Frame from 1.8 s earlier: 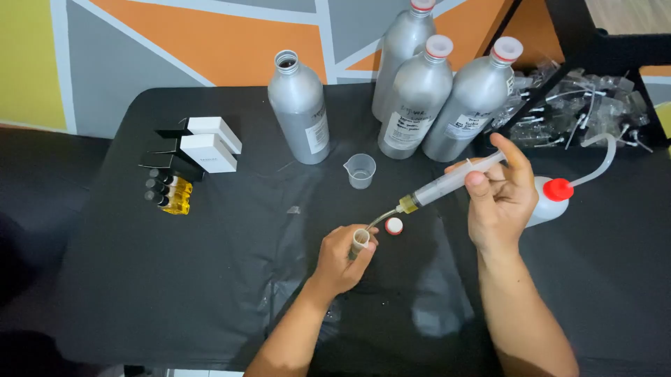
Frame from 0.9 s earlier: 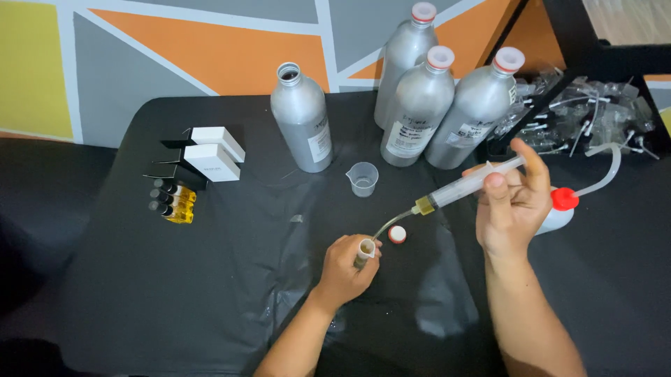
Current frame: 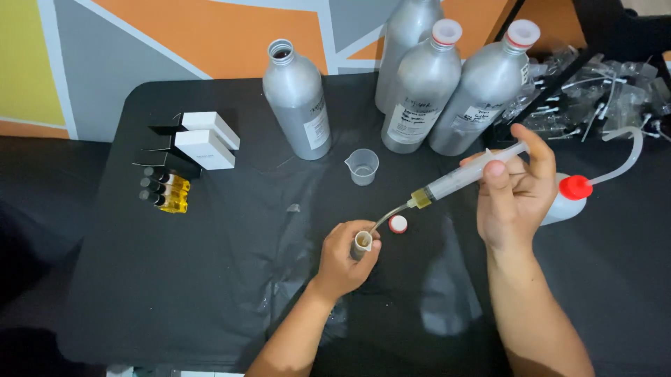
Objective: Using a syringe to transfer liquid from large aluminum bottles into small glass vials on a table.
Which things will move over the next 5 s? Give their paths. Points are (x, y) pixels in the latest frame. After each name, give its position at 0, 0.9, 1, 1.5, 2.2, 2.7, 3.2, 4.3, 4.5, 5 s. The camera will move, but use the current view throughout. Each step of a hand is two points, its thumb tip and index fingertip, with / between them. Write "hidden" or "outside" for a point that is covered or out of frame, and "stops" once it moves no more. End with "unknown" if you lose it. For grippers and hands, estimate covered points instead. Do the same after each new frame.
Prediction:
clear plastic syringe with tube tip: (460, 178) (463, 182) (461, 181) (460, 181) (454, 183) (453, 176) (448, 180) (445, 185) (446, 184) (451, 183)
right hand: (496, 162)/(518, 129) (496, 168)/(528, 135) (495, 169)/(526, 136) (493, 168)/(518, 137) (488, 173)/(509, 135) (482, 162)/(499, 131) (479, 166)/(493, 134) (475, 172)/(491, 138) (476, 171)/(491, 138) (480, 170)/(494, 137)

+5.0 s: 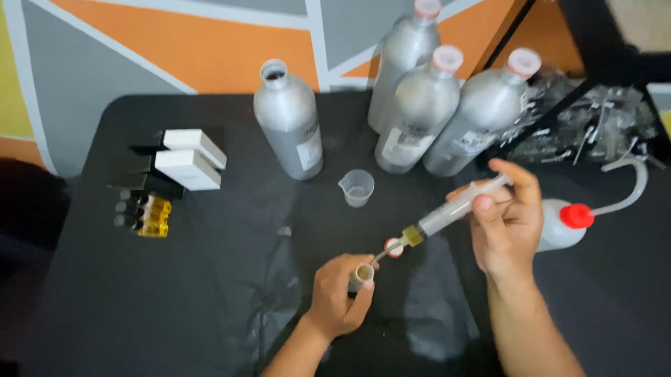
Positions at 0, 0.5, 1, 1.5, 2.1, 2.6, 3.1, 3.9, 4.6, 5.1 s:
clear plastic syringe with tube tip: (452, 213) (457, 206) (452, 213) (452, 211) (465, 210) (469, 210) (466, 210) (454, 220) (462, 227) (457, 227)
left hand: (368, 280)/(371, 261) (366, 279)/(368, 264) (359, 284)/(364, 268) (365, 278)/(369, 265) (368, 277)/(371, 266) (364, 279)/(369, 271) (368, 281)/(369, 275) (373, 293)/(361, 259) (355, 293)/(346, 255) (357, 290)/(364, 264)
right hand: (483, 201)/(495, 165) (491, 195)/(506, 162) (486, 203)/(499, 167) (484, 201)/(496, 165) (499, 199)/(514, 164) (505, 201)/(527, 168) (502, 202)/(525, 169) (487, 212)/(503, 174) (496, 217)/(519, 181) (492, 220)/(514, 181)

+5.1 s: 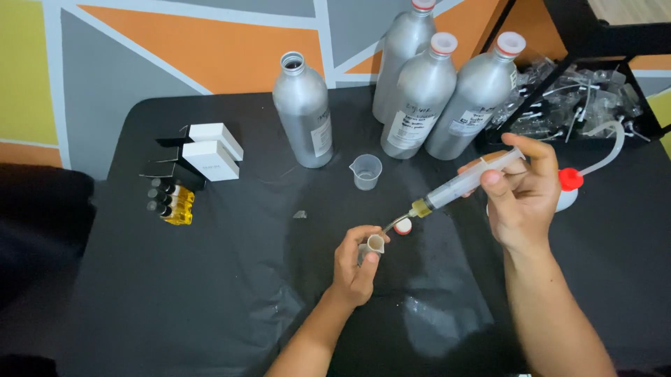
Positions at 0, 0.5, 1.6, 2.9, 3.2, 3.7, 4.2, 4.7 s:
clear plastic syringe with tube tip: (460, 185) (463, 183) (447, 173) (462, 173) (462, 172) (472, 177) (478, 178) (467, 177)
left hand: (373, 252)/(378, 231) (377, 252)/(388, 242) (391, 243)/(383, 230) (390, 240)/(389, 238) (389, 238)/(390, 237) (389, 241)/(389, 236) (392, 242)/(391, 244) (389, 241)/(388, 242)
right hand: (490, 174)/(507, 141) (495, 170)/(509, 140) (475, 157)/(483, 127) (492, 161)/(503, 130) (492, 159)/(505, 127) (508, 169)/(527, 134) (512, 170)/(535, 132) (500, 167)/(520, 133)

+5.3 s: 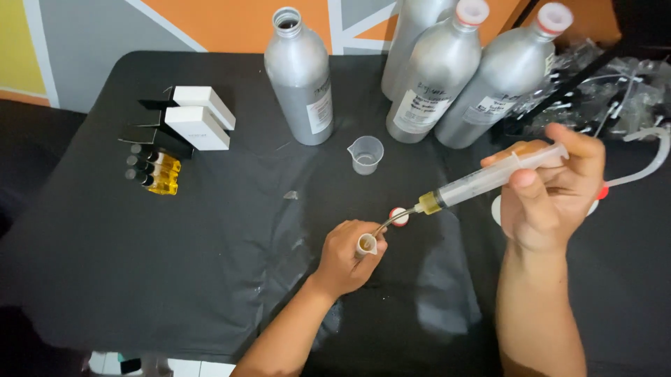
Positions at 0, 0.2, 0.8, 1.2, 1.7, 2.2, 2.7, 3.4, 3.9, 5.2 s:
left hand: (381, 241)/(382, 240) (381, 241)/(384, 239) (385, 242)/(385, 240) (388, 245)/(388, 243) (385, 243)/(385, 242) (384, 240)/(384, 240) (385, 240)/(385, 240) (391, 249)/(387, 233) (364, 262)/(383, 231) (367, 254)/(384, 240)
right hand: (523, 174)/(554, 136) (527, 174)/(560, 134) (512, 178)/(544, 138) (513, 178)/(545, 140) (519, 177)/(550, 139) (521, 176)/(552, 140) (518, 179)/(551, 141) (513, 177)/(546, 140) (513, 176)/(544, 142) (513, 170)/(534, 138)

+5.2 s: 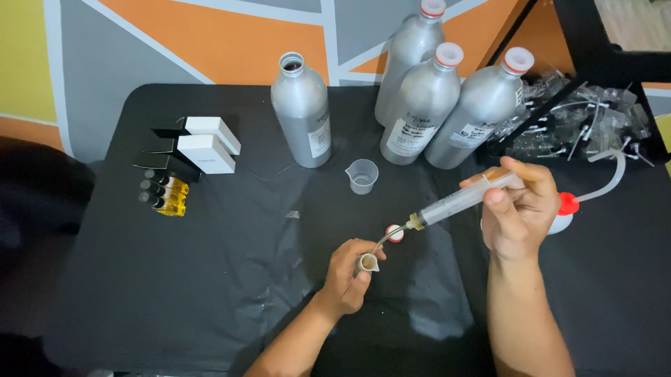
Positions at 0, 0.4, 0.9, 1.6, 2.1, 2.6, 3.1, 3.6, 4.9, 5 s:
clear plastic syringe with tube tip: (456, 203) (456, 204) (459, 204) (455, 207) (454, 219) (464, 231) (467, 252) (482, 295) (416, 259) (416, 259)
left hand: (365, 269)/(381, 256) (367, 272)/(385, 253) (368, 270)/(386, 257) (368, 271)/(386, 260) (369, 270)/(384, 266) (371, 274)/(386, 259) (371, 273)/(376, 250) (373, 296)/(363, 242) (383, 272)/(400, 254) (385, 271)/(397, 255)
right hand: (492, 191)/(507, 162) (491, 191)/(504, 164) (496, 192)/(509, 166) (493, 195)/(504, 169) (487, 217)/(501, 187) (504, 235)/(520, 202) (498, 264)/(522, 233) (511, 317)/(540, 305) (432, 280)/(453, 255) (432, 280)/(455, 258)

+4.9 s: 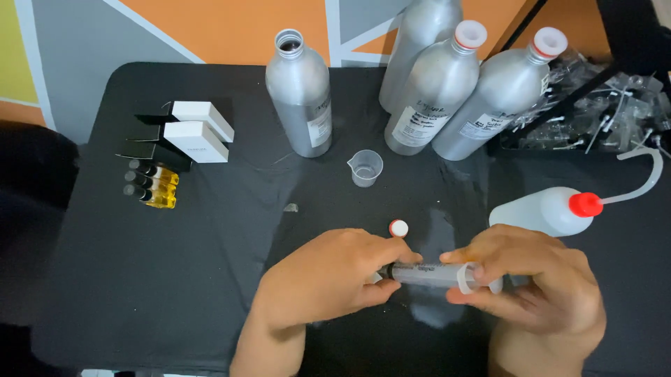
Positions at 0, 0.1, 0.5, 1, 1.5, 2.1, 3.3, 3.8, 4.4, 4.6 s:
clear plastic syringe with tube tip: (432, 275) (431, 275) (443, 280) (467, 281) (481, 274) (458, 285) (466, 261) (481, 289) (494, 286) (489, 280)
left hand: (393, 286)/(413, 267) (395, 285)/(409, 269) (395, 286)/(412, 272) (386, 311)/(404, 233) (373, 314)/(393, 236) (366, 316)/(371, 264) (394, 264)/(403, 256) (408, 292)/(409, 290) (417, 300)/(422, 295) (414, 295)/(420, 292)
right hand: (451, 301)/(477, 277) (449, 300)/(479, 280) (462, 305)/(509, 291) (485, 304)/(521, 267) (515, 305)/(567, 263) (488, 309)/(526, 281) (478, 290)/(544, 254) (504, 304)/(563, 292) (508, 316)/(556, 297) (485, 309)/(555, 286)

